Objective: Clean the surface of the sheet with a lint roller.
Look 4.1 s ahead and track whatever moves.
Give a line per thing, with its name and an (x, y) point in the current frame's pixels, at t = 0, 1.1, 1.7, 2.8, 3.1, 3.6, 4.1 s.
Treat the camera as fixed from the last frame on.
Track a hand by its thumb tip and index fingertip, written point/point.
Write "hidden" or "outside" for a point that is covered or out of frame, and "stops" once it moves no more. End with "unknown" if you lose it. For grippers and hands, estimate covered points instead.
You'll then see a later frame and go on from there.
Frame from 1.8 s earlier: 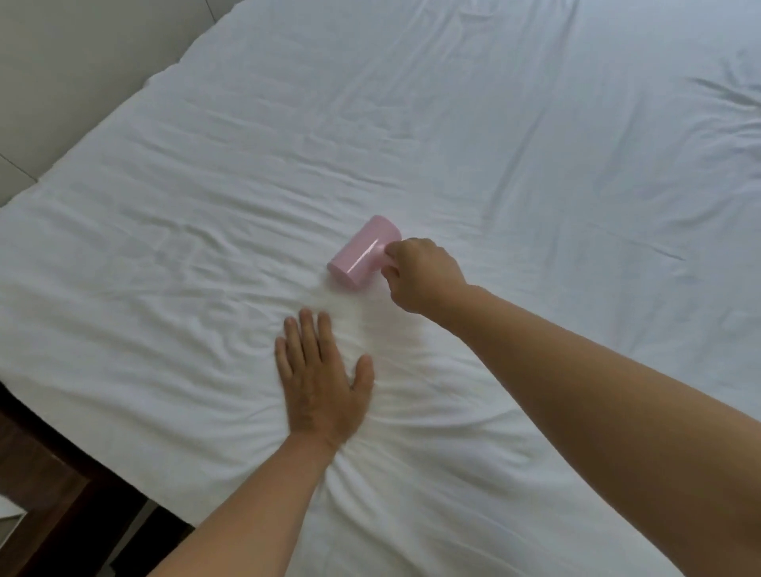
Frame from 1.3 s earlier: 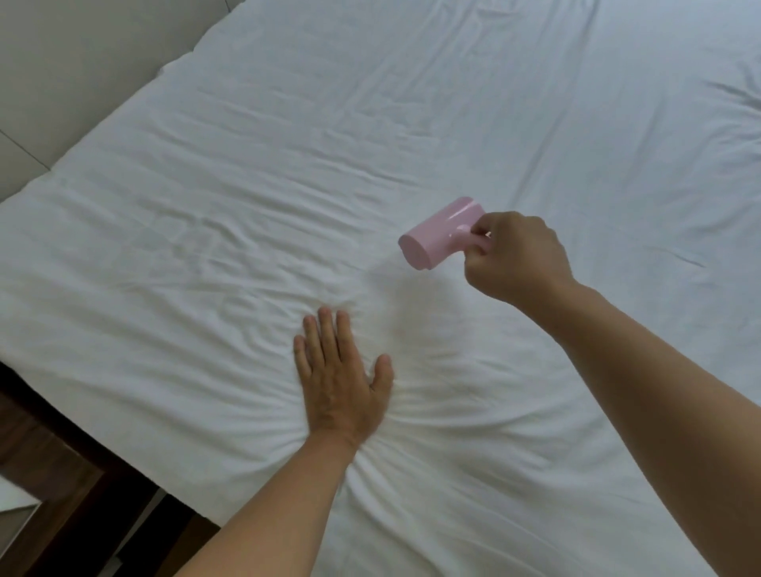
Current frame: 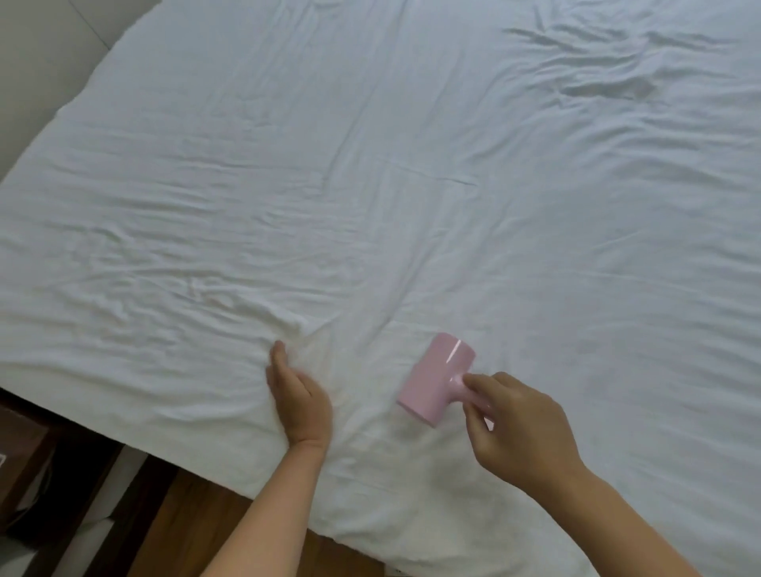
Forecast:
pink lint roller: (439, 379) (444, 368) (426, 350) (550, 351) (508, 332) outside outside
left hand: (289, 376)/(275, 347) (298, 378)/(288, 347) (295, 377)/(276, 349) (363, 395)/(338, 374) (480, 423)/(446, 395) (694, 556)/(605, 496) outside/(711, 523)
right hand: (472, 415)/(463, 389) (477, 405)/(463, 378) (460, 347)/(455, 345) (582, 375)/(578, 370) (539, 347)/(534, 340) outside outside

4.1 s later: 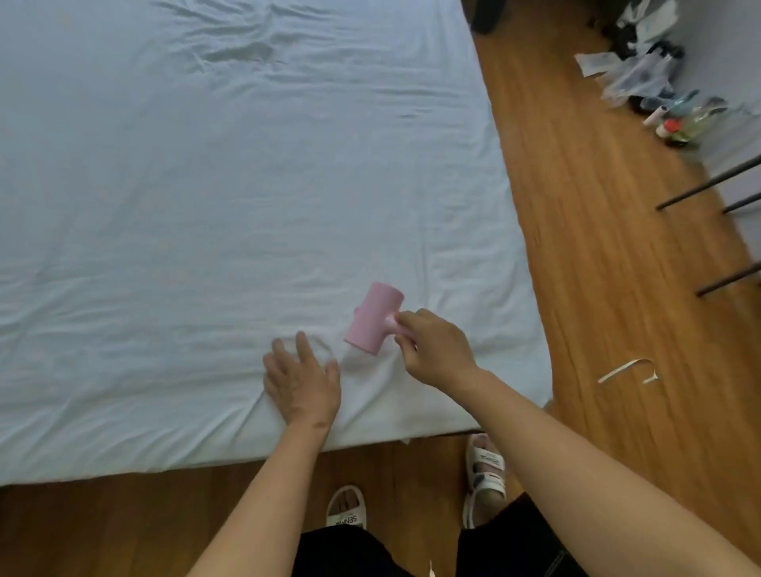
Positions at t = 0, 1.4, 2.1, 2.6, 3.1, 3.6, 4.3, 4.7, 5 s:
pink lint roller: (377, 319) outside outside outside outside outside outside outside outside
left hand: (333, 365)/(300, 342) (703, 284)/(660, 291) outside/(630, 10) outside outside outside outside outside outside
right hand: (401, 338)/(397, 326) outside outside outside outside outside outside outside outside

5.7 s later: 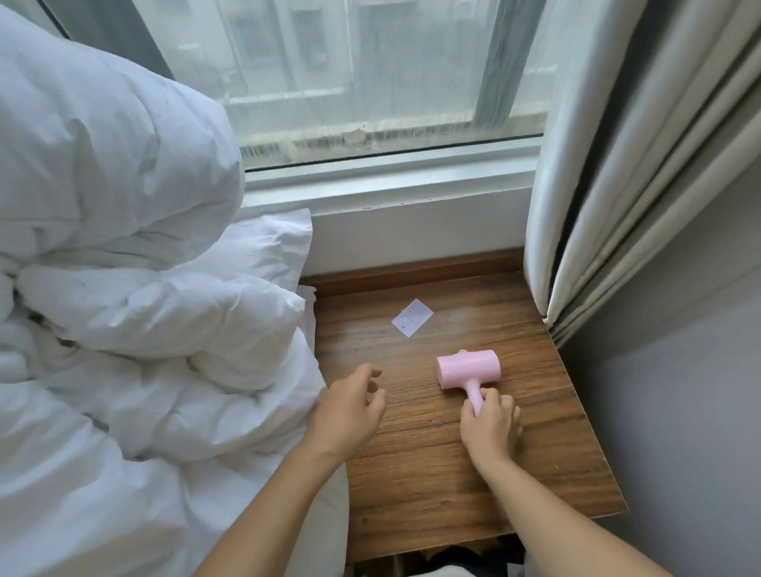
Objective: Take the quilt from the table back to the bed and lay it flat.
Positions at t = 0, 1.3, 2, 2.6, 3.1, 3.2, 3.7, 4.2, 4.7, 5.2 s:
white quilt: (131, 321) outside outside hidden hidden hidden hidden hidden hidden hidden
left hand: (383, 387)/(381, 370) outside unknown
right hand: (468, 409)/(479, 406) outside unknown

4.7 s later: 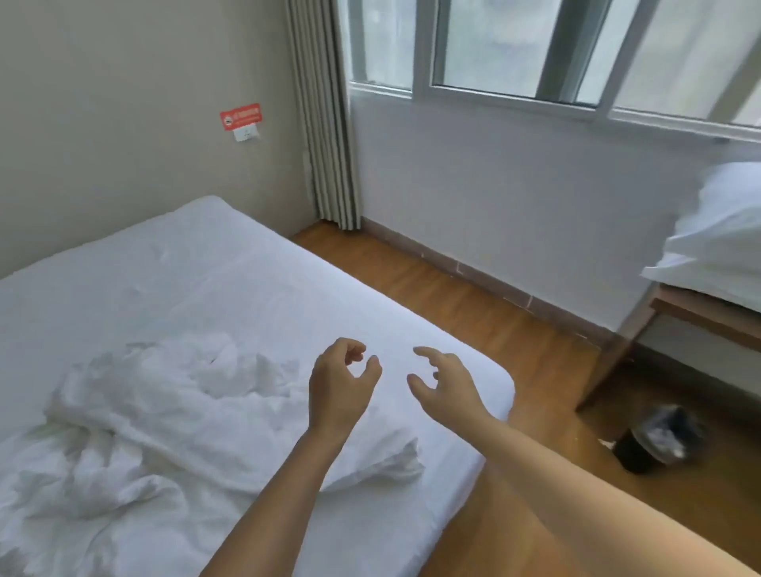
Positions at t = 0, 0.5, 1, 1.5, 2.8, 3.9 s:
white pillow: (719, 220) (719, 220) (719, 220) (719, 220) outside (435, 192)
left hand: (375, 360)/(366, 353) (705, 363)/(704, 355) outside outside outside (426, 153)/(411, 135)
right hand: (409, 377)/(414, 351) outside outside outside outside (479, 129)/(474, 111)

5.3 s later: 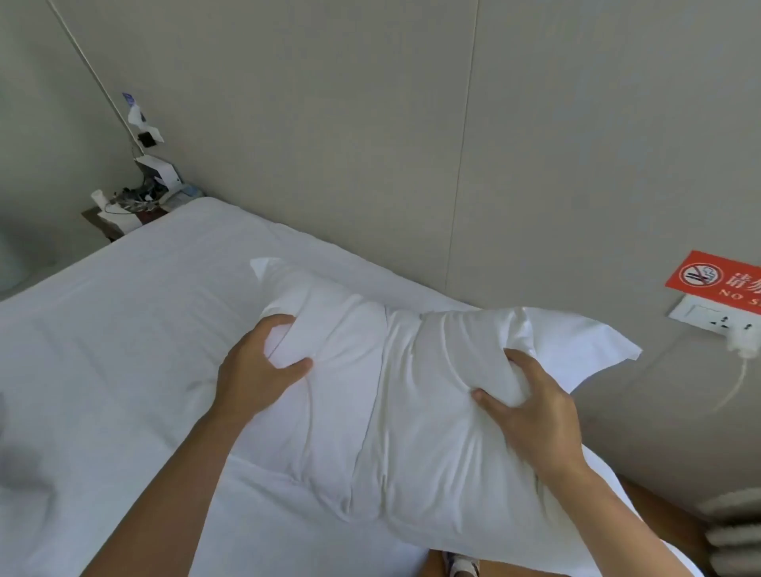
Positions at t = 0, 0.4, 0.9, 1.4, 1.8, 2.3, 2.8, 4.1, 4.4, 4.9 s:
white pillow: (416, 416) (411, 314) (374, 259) (380, 283) (374, 279) (369, 287) (369, 287) hidden hidden hidden
left hand: (313, 363)/(292, 322) (343, 283)/(325, 254) (303, 245)/(288, 227) (339, 274)/(332, 312) (325, 262)/(319, 272) (344, 288)/(336, 281) (344, 282)/(338, 278) unknown
right hand: (474, 391)/(502, 353) (459, 311)/(476, 292) (414, 268)/(437, 258) (420, 285)/(458, 290) (409, 284)/(435, 278) (406, 289)/(413, 276) (404, 299)/(401, 293) unknown

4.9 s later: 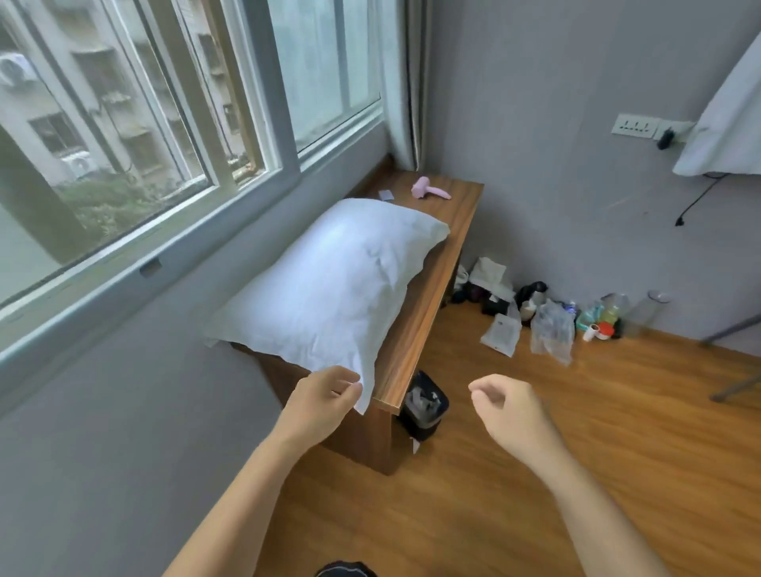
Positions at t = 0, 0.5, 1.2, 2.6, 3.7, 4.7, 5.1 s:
white pillow: (333, 285) (333, 285) (365, 269) outside hidden hidden hidden
left hand: (360, 382)/(363, 377) (331, 260)/(308, 244) (342, 220)/(349, 202) outside unknown
right hand: (478, 393)/(467, 391) (388, 269)/(395, 235) (395, 246)/(411, 221) outside unknown

